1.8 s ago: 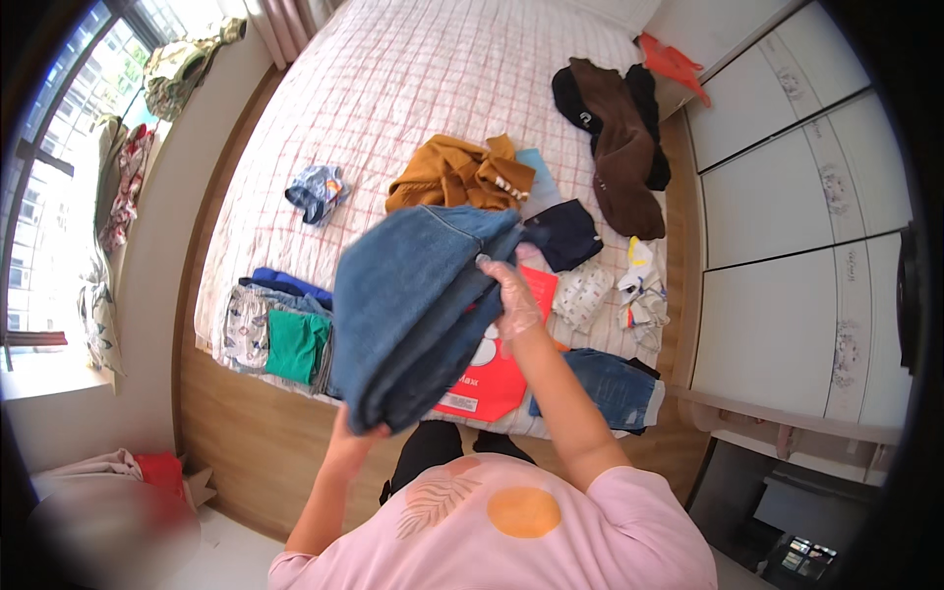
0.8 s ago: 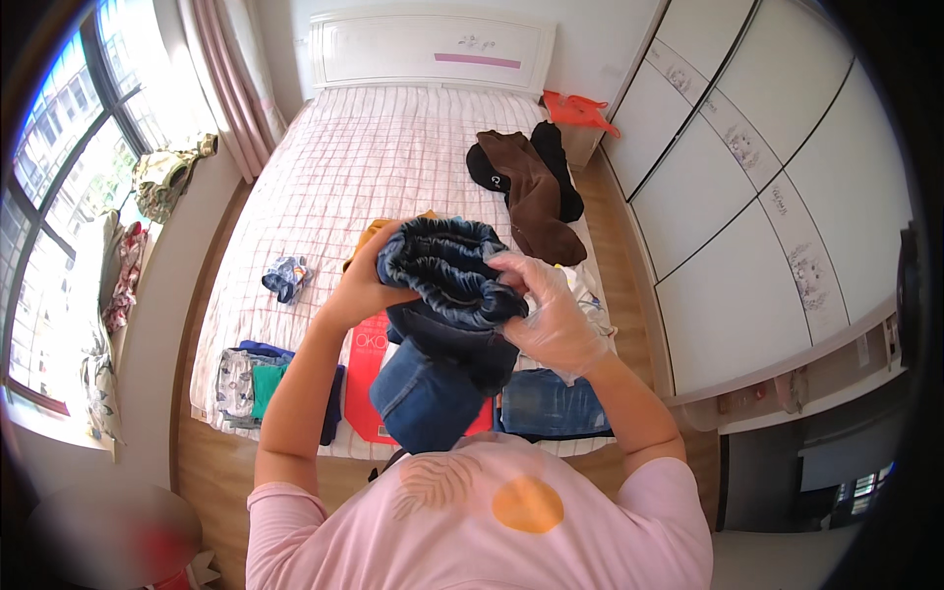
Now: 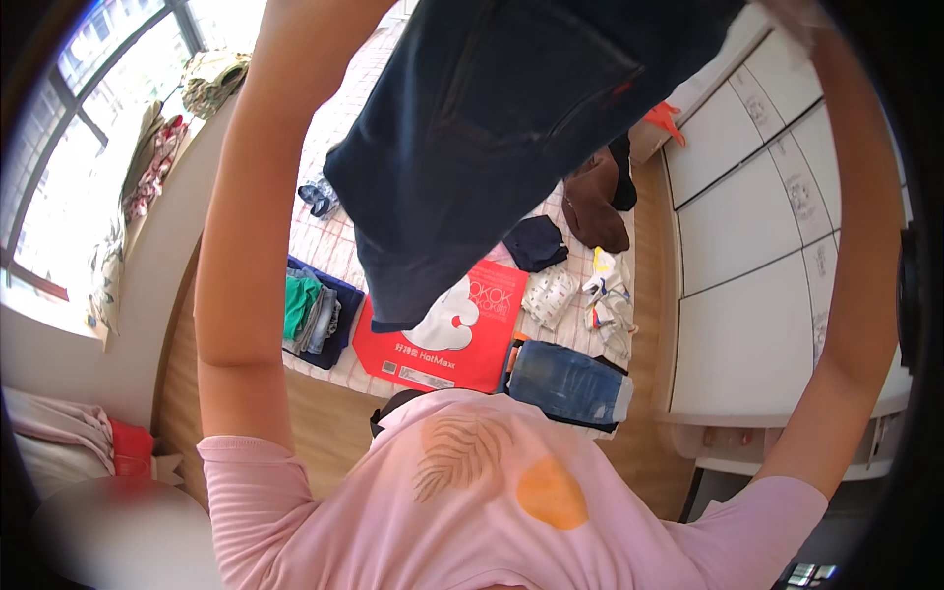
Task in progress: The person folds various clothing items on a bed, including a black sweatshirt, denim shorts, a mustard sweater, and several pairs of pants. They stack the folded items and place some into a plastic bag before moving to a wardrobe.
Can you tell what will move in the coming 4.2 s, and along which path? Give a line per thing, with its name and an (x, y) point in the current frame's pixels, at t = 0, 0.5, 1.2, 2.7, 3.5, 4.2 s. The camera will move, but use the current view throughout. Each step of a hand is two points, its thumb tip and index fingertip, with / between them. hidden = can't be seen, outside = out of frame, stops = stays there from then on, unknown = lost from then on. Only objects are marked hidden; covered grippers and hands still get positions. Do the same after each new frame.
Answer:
blue jeans with elastic waistband: (509, 125) (578, 64) (486, 341) (493, 227) (543, 225) (722, 305)
left hand: outside (440, 247)/(419, 193) (488, 426)/(506, 417) (455, 219)/(477, 194) (486, 270)/(477, 143) (755, 235)/(765, 223)

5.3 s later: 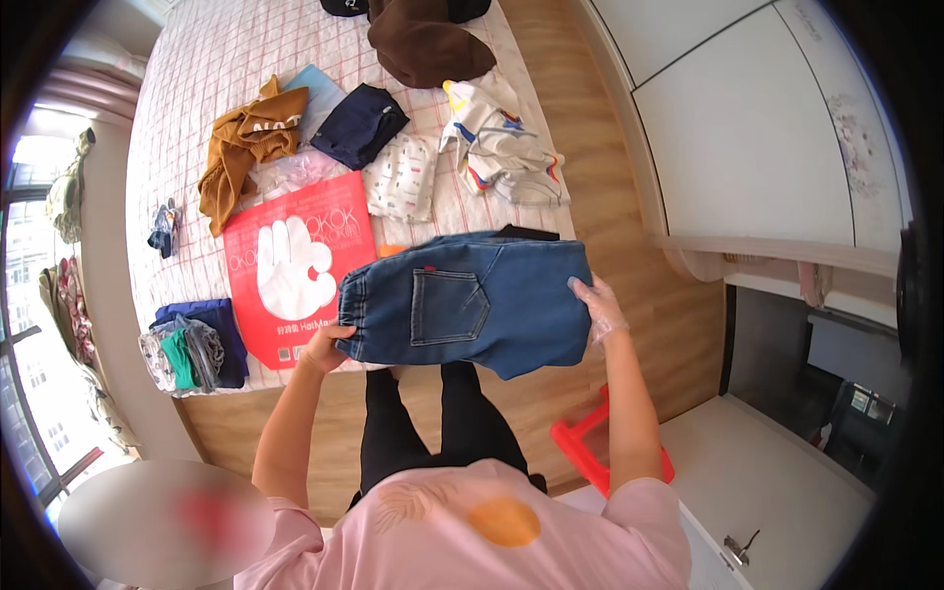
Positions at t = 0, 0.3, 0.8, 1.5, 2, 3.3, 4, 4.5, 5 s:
blue jeans with elastic waistband: (469, 302) (471, 276) (469, 273) (479, 286) (473, 287) (461, 279) (462, 281) (448, 278) (448, 278)
stack of folded jeans and dark pants: (519, 233) (489, 236) (451, 239) (464, 245) (455, 249) (445, 243) (434, 243) (419, 251) (419, 251)
red shopping bag: (298, 268) (298, 268) (298, 268) (298, 268) (298, 268) (243, 265) outside stops
left hand: (354, 331)/(369, 317) (381, 312)/(380, 296) (374, 287)/(390, 291) (377, 297)/(394, 299) (382, 298)/(396, 299) (198, 336)/(191, 320) (304, 206)/(304, 205) (301, 280)/(304, 279) (238, 190)/(233, 187)
right hand: (572, 282)/(568, 275) (568, 265)/(575, 258) (592, 267)/(580, 273) (569, 279)/(559, 286) (571, 284)/(562, 291) (565, 260)/(556, 267) (562, 261)/(552, 268) (624, 237)/(616, 241) (427, 269)/(425, 277)

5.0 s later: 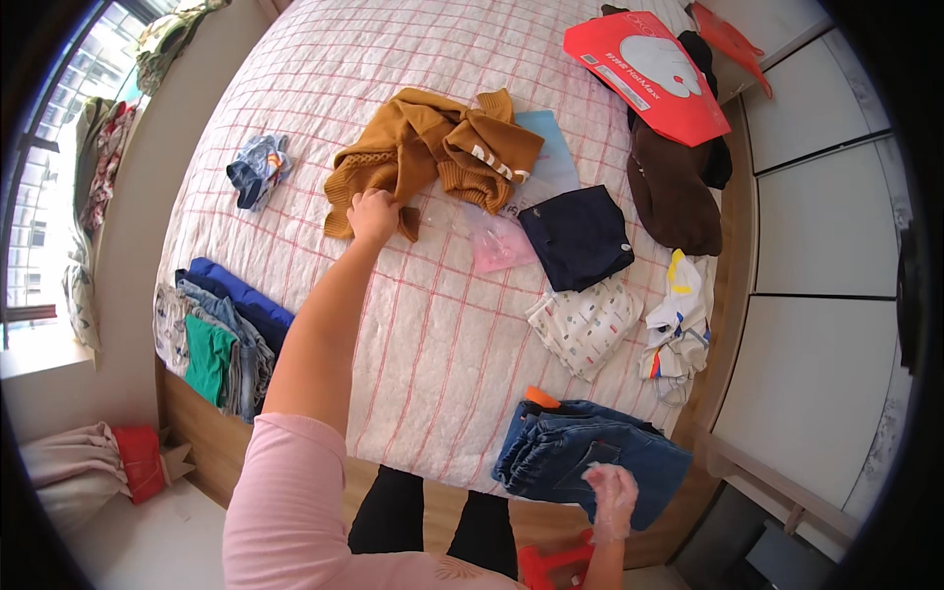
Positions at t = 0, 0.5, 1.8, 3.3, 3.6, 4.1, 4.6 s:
mustard knit sweater: (431, 152) (381, 335) (306, 377) (417, 305) (433, 302) (417, 301) (423, 304)
left hand: (387, 201)/(381, 191) (303, 466)/(314, 458) (189, 403)/(233, 318) (274, 291)/(272, 279) (345, 231)/(343, 217) (344, 222)/(342, 225) (269, 223)/(287, 224)
right hand: (606, 466)/(596, 469) (416, 346)/(402, 347) (375, 437)/(387, 408) (470, 391)/(470, 384) (517, 292)/(536, 284) (516, 261)/(525, 274) (438, 338)/(435, 335)

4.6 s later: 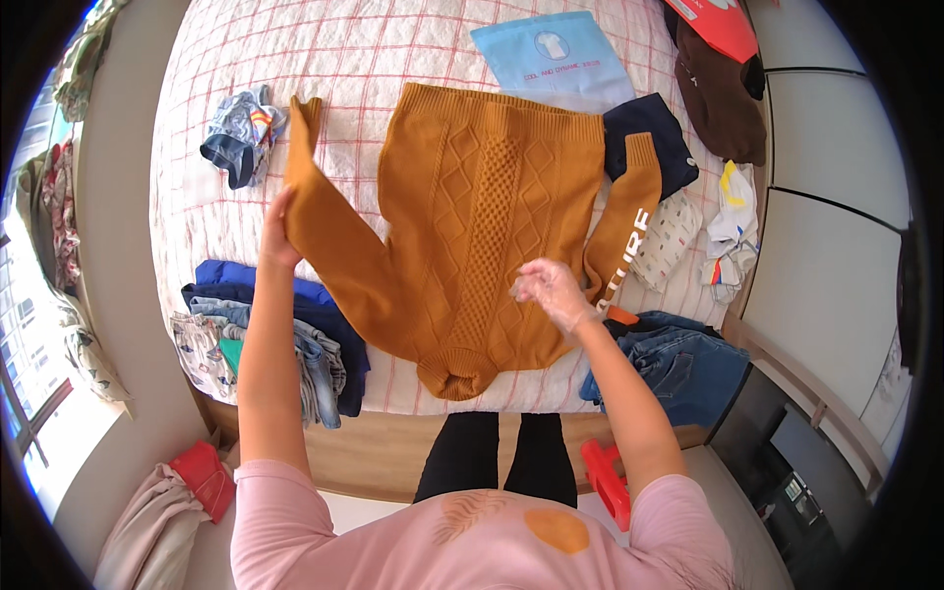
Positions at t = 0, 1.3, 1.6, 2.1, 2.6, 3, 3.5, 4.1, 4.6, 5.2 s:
mustard knit sweater: (487, 236) (480, 243) (474, 241) (480, 238) (479, 237) (496, 240) (483, 230) (468, 313) (480, 308) (490, 351)
left hand: (283, 193)/(304, 186) (357, 288)/(357, 271) (393, 312)/(396, 297) (526, 336)/(541, 311) (398, 287)/(406, 281) (380, 236)/(348, 216) (373, 145)/(380, 128) (390, 352)/(366, 344) (400, 327)/(371, 327) (382, 368)/(368, 356)
right hand: (525, 276)/(519, 274) (578, 318)/(583, 306) (588, 307)/(596, 297) (678, 287)/(674, 285) (472, 350)/(460, 332) (572, 237)/(580, 224) (624, 188)/(621, 181) (548, 343)/(560, 325) (573, 328)/(565, 321) (564, 385)/(570, 367)

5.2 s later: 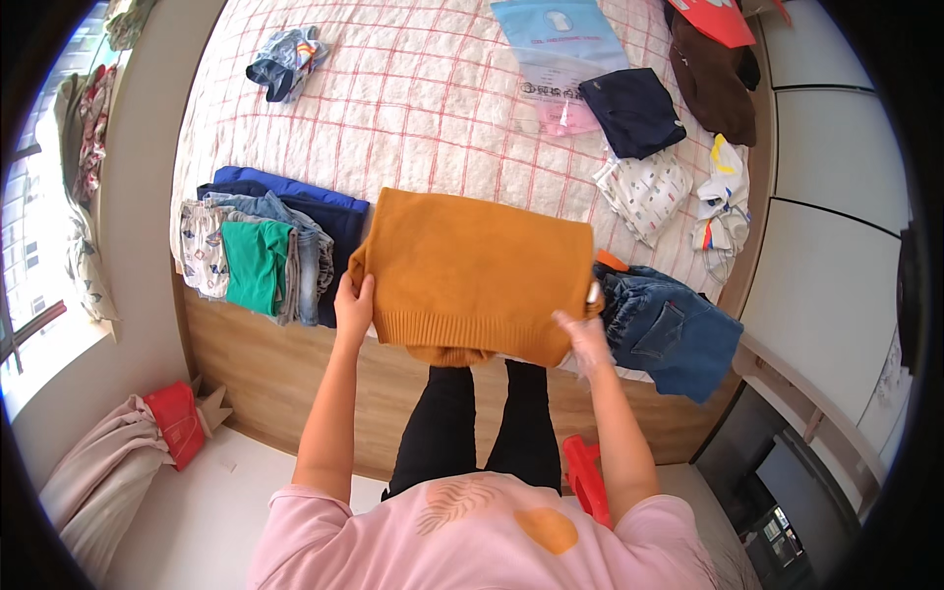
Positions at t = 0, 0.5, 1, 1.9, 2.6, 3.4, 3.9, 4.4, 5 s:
mustard knit sweater: (479, 276) (467, 273) (474, 275) (478, 271) (478, 271) (478, 271) (478, 271) (478, 271) (490, 216)
stack of folded clothes with green top: (270, 248) (270, 248) (270, 248) (270, 248) (286, 248) (290, 255) (314, 302) (452, 291) (458, 301)
left hand: (371, 280)/(361, 270) (372, 281)/(362, 276) (503, 330)/(506, 317) (335, 376)/(336, 369) (203, 213)/(219, 219) (200, 215)/(217, 213) (191, 254)/(213, 260) (342, 248)/(362, 249) (347, 247)/(362, 242)
right hand: (550, 316)/(558, 306) (535, 317)/(539, 320) (536, 365)/(537, 356) (525, 368)/(518, 362) (386, 250)/(387, 267) (387, 251)/(380, 271) (447, 290)/(442, 295) (555, 307)/(564, 300) (565, 300)/(573, 297)

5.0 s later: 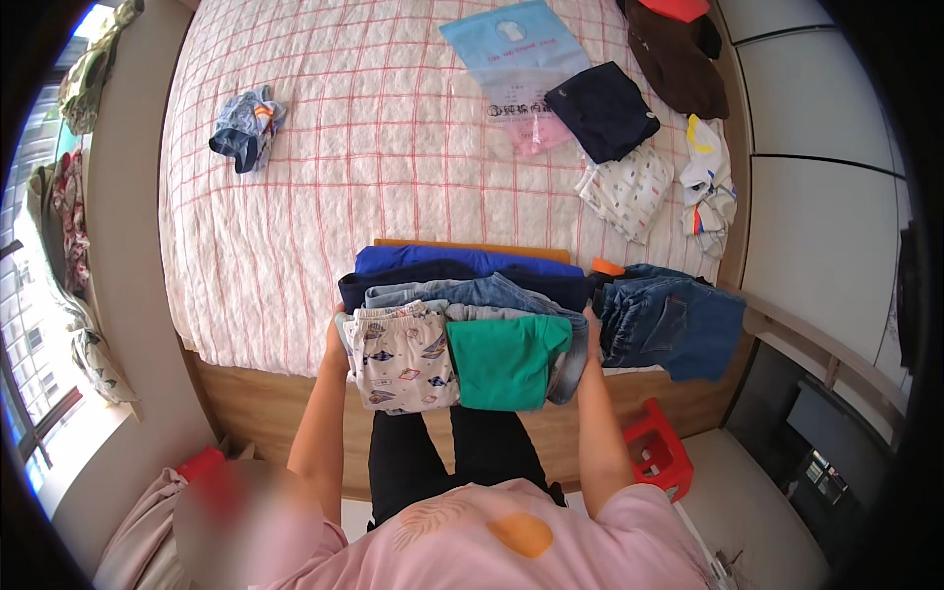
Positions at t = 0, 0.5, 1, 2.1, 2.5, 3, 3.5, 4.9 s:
blue jeans with elastic waistband: (674, 322) (674, 322) (674, 322) (674, 322) (674, 322) (674, 322) (672, 327) (651, 333)
stack of folded jeans and dark pants: (627, 274) (627, 274) (627, 274) (627, 274) (627, 274) (627, 274) (607, 278) (646, 277)
mustard knit sweater: (479, 246) (546, 250) hidden (337, 300) stops
stack of folded clothes with green top: (465, 332) (465, 320) (464, 330) (226, 312) (240, 310) (251, 311) stops
left hand: (346, 303)/(359, 295) (357, 297)/(372, 294) (351, 317)/(355, 299) (202, 336)/(191, 314) (216, 322)/(205, 298) (349, 357)/(354, 350) (562, 292)/(567, 296) (571, 298)/(584, 308)
right hand: (568, 309)/(575, 303) (565, 299)/(571, 290) (580, 307)/(575, 303) (234, 361)/(222, 341) (259, 340)/(247, 323) (508, 381)/(506, 377) (724, 364)/(721, 361) (708, 332)/(697, 331)

